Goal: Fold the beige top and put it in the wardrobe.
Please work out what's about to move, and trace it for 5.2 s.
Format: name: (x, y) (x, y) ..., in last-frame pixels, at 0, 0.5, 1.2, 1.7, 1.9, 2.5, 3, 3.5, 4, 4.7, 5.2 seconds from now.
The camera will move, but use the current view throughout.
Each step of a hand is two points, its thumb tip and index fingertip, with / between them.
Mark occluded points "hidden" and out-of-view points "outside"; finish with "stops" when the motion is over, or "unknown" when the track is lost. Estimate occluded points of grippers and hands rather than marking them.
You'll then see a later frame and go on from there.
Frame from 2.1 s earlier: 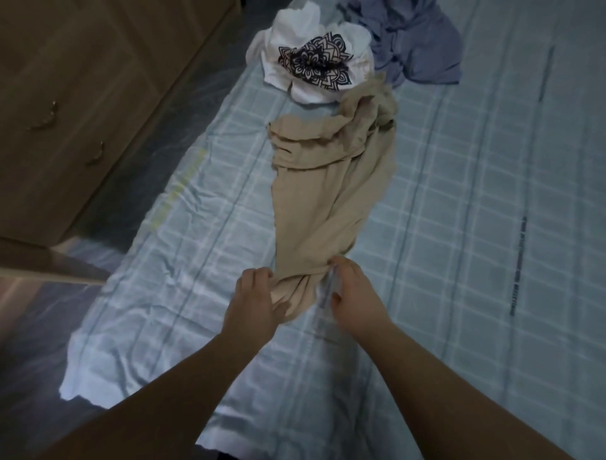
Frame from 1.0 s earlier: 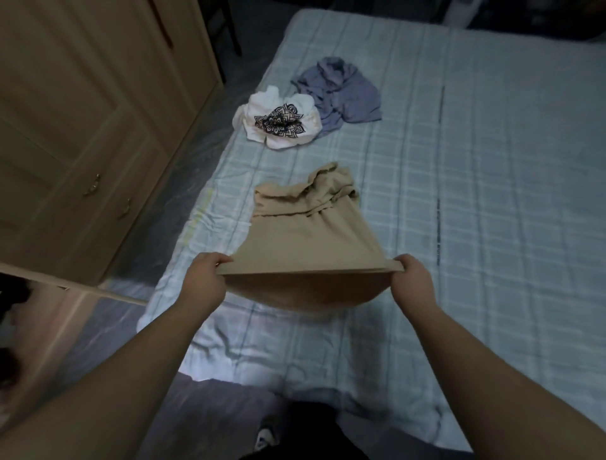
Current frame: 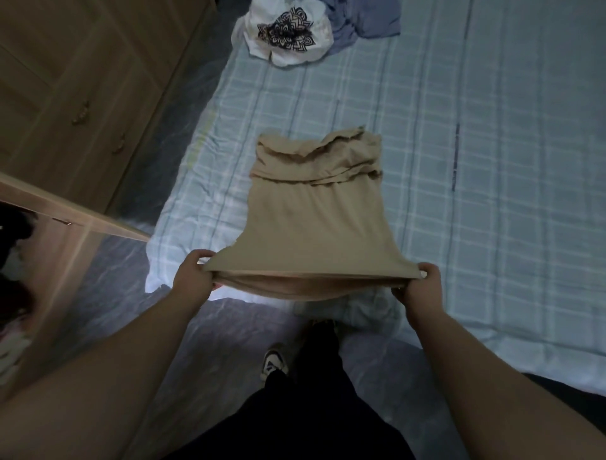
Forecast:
beige long-sleeve top: (315, 213) (315, 216) (366, 197) (471, 32) outside outside (378, 186) (371, 210) (384, 204) (383, 178) (405, 158)
left hand: (212, 270)/(216, 257) (186, 264)/(193, 261) outside outside outside outside (280, 234)/(287, 232) (278, 278)/(280, 275) (347, 198)/(351, 196) (392, 142)/(400, 134) (481, 161)/(481, 152)
right hand: (408, 276)/(411, 267) (444, 276)/(437, 261) unknown

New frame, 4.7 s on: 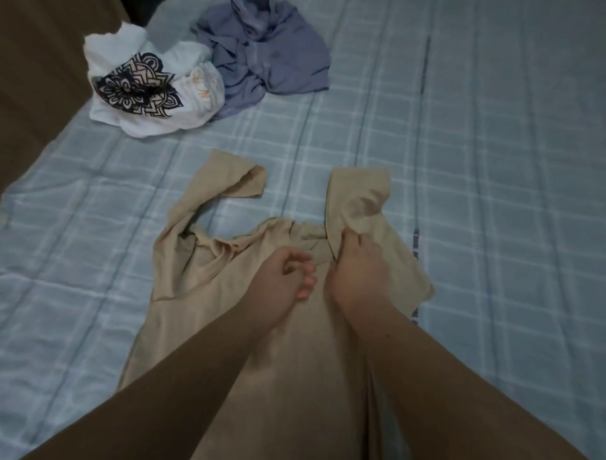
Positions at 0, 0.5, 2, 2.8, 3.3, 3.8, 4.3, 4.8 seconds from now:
beige long-sleeve top: (279, 346) (285, 361) (370, 372) (414, 395) (343, 444) (243, 408) (217, 353) (231, 318)
left hand: (295, 278)/(307, 263) (457, 340)/(456, 304) (488, 329)/(489, 337) (546, 359)/(540, 354) (423, 330)/(437, 306) (124, 284)/(140, 262) (177, 228)/(166, 206) (143, 165)/(141, 160)
right hand: (340, 258)/(344, 236) (550, 356)/(525, 351) outside outside outside (212, 322)/(219, 288) (184, 294)/(185, 284) (177, 247)/(161, 235)

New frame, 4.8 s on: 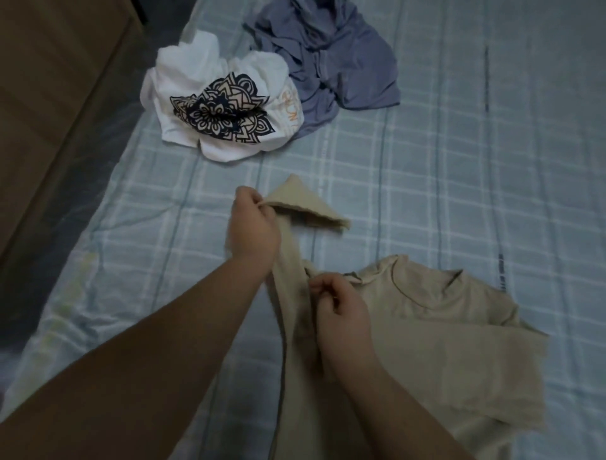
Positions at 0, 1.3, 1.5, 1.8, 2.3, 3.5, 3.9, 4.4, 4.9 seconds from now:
beige long-sleeve top: (412, 375) (312, 389) (317, 391) (291, 390) (324, 424) outside outside outside outside
left hand: (260, 205)/(260, 201) (120, 320)/(101, 288) (62, 295)/(61, 300) (19, 343)/(35, 319) outside/(3, 295) outside/(497, 404) outside outside outside
right hand: (326, 299)/(309, 287) (100, 355)/(83, 318) (146, 342)/(140, 312) (90, 369)/(114, 321) (130, 376)/(147, 323) outside/(530, 433) outside outside outside

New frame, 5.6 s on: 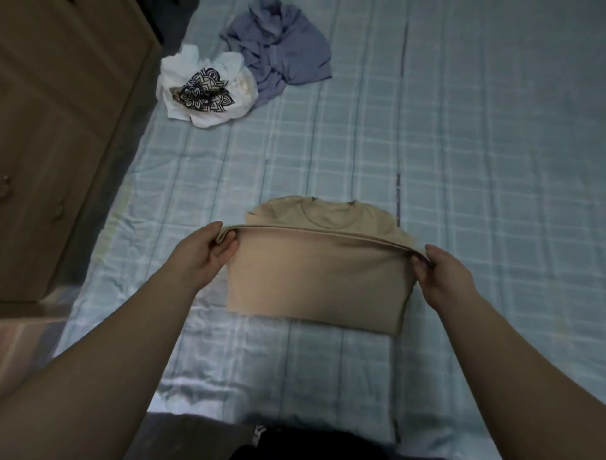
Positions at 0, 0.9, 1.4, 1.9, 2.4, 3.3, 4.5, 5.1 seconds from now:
beige long-sleeve top: (320, 270) (322, 247) (323, 250) (349, 263) (338, 252) (281, 233) (283, 269) (284, 229)
left hand: (222, 226)/(224, 226) (280, 256)/(281, 236) (295, 252)/(293, 232) (393, 231)/(411, 228) (377, 210)/(382, 211) (250, 220)/(259, 205) (251, 303)/(247, 310) (241, 215)/(248, 221)
right hand: (425, 253)/(424, 247) (363, 259)/(370, 238) (390, 274)/(411, 257) (392, 288)/(401, 289) (381, 278)/(387, 274) (266, 265)/(269, 251) (316, 310)/(318, 305) (323, 222)/(318, 219)

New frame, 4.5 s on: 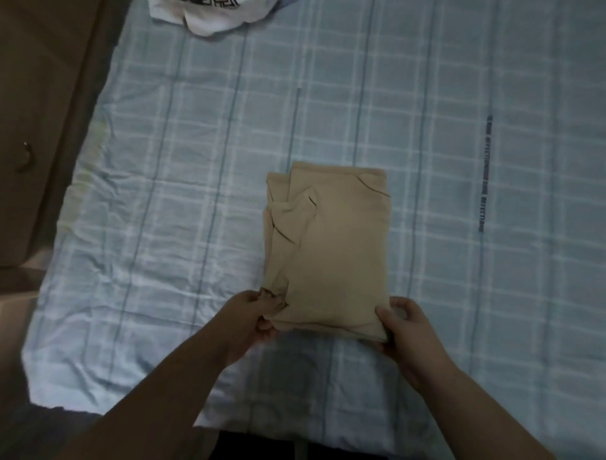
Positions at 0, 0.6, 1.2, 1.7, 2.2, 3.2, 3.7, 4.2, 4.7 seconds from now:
beige long-sleeve top: (329, 251) (333, 194) (336, 200) (332, 197) (201, 223) hidden hidden hidden hidden
left hand: (289, 302)/(280, 308) (271, 171)/(278, 180) (317, 215)/(319, 188) (291, 189)/(282, 215) (94, 269)/(117, 249) unknown
right hand: (375, 309)/(377, 301) (395, 184)/(383, 180) (353, 223)/(361, 198) (360, 198)/(371, 215) (284, 230)/(286, 206) unknown

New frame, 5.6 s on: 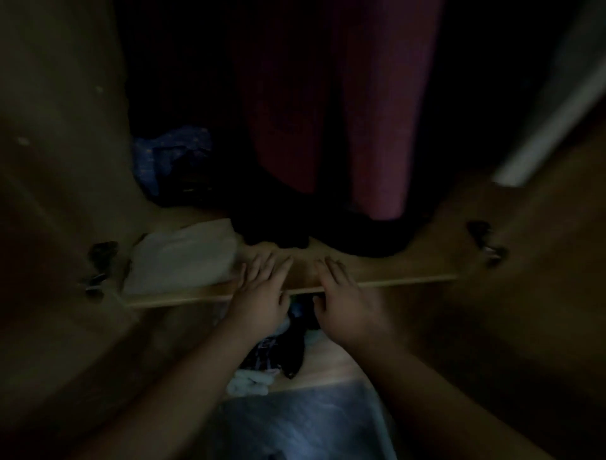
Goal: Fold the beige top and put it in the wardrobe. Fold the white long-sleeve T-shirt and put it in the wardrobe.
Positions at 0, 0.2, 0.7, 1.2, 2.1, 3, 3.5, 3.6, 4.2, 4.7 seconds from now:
left hand: (287, 289)/(288, 254) (411, 355)/(414, 314) unknown
right hand: (316, 295)/(320, 258) (459, 389)/(469, 337) unknown

